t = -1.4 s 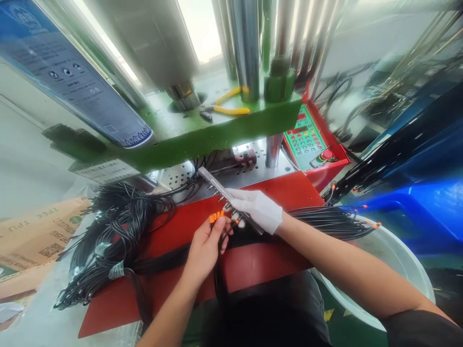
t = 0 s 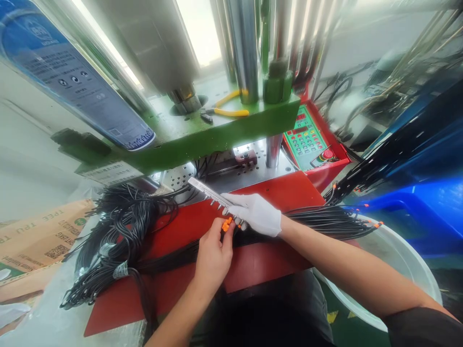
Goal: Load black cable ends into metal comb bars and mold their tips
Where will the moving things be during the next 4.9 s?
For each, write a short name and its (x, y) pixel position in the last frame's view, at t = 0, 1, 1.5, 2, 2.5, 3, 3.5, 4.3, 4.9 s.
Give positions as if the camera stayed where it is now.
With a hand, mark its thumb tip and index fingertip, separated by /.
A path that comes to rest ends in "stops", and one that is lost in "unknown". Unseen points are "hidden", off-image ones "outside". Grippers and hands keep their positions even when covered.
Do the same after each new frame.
bunch of black cables with orange tips: (223, 241) (215, 248) (218, 247) (221, 247) (224, 246) (220, 253) (222, 248) (224, 251) (226, 250)
left hand: (234, 227)/(232, 234) (221, 226)/(226, 230) (226, 226)/(227, 229) (225, 228)/(230, 222) (225, 226)/(232, 219) (207, 217)/(215, 218) (221, 226)/(218, 228) (217, 222)/(219, 223) (213, 219)/(219, 221)
right hand: (228, 209)/(219, 197) (228, 211)/(218, 197) (229, 211)/(219, 199) (230, 210)/(221, 197) (232, 209)/(222, 194) (231, 222)/(221, 208) (228, 226)/(218, 213) (224, 225)/(218, 214) (225, 225)/(216, 206)

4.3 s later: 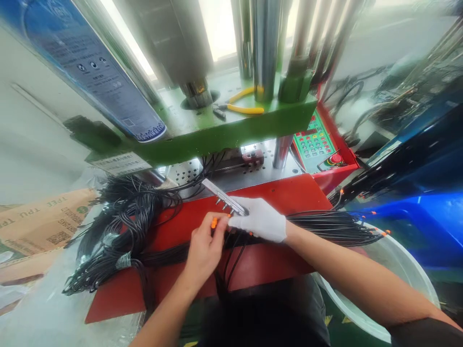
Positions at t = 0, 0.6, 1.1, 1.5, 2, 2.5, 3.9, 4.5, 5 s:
metal comb bar: (233, 203) (235, 202) (234, 203) (233, 203) (233, 204) (235, 201) (236, 203) (239, 215) (239, 215)
bunch of black cables with orange tips: (228, 249) (231, 248) (232, 248) (231, 247) (231, 247) (232, 246) (234, 244) (239, 233) (239, 233)
bunch of black cables with molded tips: (204, 172) (204, 172) (204, 172) (204, 172) (204, 172) (204, 172) (204, 172) (195, 169) (174, 166)
left hand: (224, 219)/(225, 220) (220, 216)/(225, 218) (226, 222)/(223, 223) (222, 220)/(226, 226) (225, 218)/(222, 233) (208, 211)/(220, 211) (221, 211)/(223, 219) (199, 188)/(198, 187) (196, 189)/(199, 186)
right hand: (231, 222)/(224, 210) (232, 222)/(223, 203) (231, 222)/(223, 204) (231, 224)/(221, 203) (233, 223)/(226, 197) (234, 223)/(224, 200) (237, 219)/(227, 208) (232, 163)/(234, 168) unknown

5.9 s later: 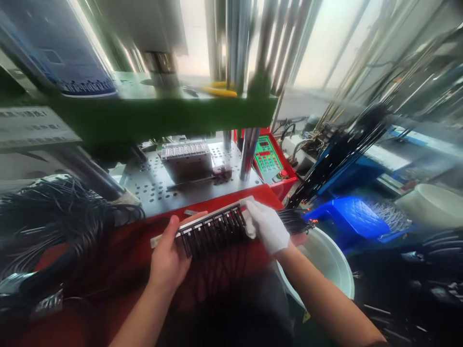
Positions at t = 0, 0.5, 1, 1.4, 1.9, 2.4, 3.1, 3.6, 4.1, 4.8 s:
metal comb bar: (203, 220) (213, 218) (225, 218) (233, 226) (235, 198) (236, 196) (264, 204) hidden hidden (214, 198)
bunch of black cables with orange tips: (213, 246) (213, 246) (213, 246) (213, 246) (213, 246) (213, 246) (213, 246) (213, 246) (213, 246) (215, 256)
bunch of black cables with molded tips: (216, 258) (229, 255) (237, 253) (242, 256) (223, 235) (216, 226) (222, 264) hidden hidden hidden
black plastic runner: (216, 217) (295, 259) hidden hidden hidden hidden hidden hidden hidden hidden
left hand: (178, 215)/(201, 211) (200, 213)/(214, 208) (203, 207)/(223, 209) (215, 206)/(236, 213) (229, 245)/(238, 254) (220, 249)/(235, 253) (228, 279)/(215, 319) unknown
right hand: (247, 201)/(243, 213) (321, 246)/(330, 272) unknown

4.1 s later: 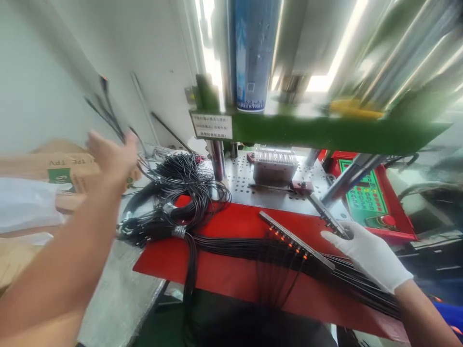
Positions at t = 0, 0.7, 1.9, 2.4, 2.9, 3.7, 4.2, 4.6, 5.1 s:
metal comb bar: (295, 239) (294, 232) hidden hidden hidden (270, 152) stops
bunch of black cables with orange tips: (281, 265) (279, 261) hidden (275, 184) (278, 188) stops

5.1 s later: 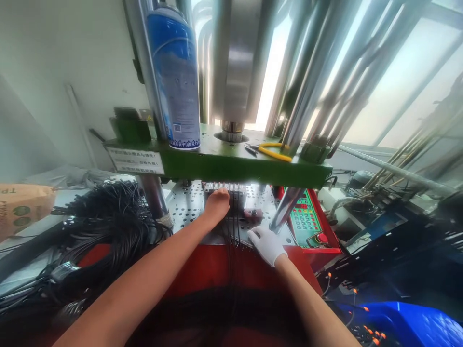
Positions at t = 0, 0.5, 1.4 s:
left hand: (229, 199)/(226, 196) (233, 199)/(230, 196) (244, 202)/(241, 198)

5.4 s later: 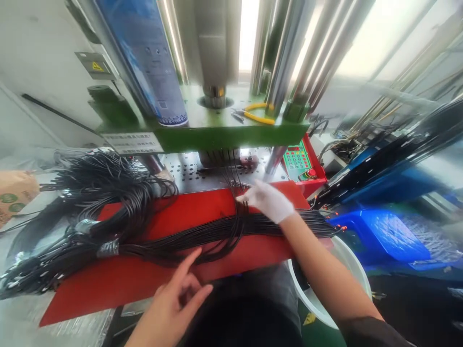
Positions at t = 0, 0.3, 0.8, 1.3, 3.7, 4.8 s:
bunch of black cables with orange tips: (235, 183) (227, 180) (202, 174) stops
left hand: (204, 285)/(202, 255) (200, 262)/(202, 247) unknown
right hand: (254, 184)/(248, 200) (257, 165)/(245, 180) (260, 200)/(250, 211) (243, 243)/(240, 252) unknown

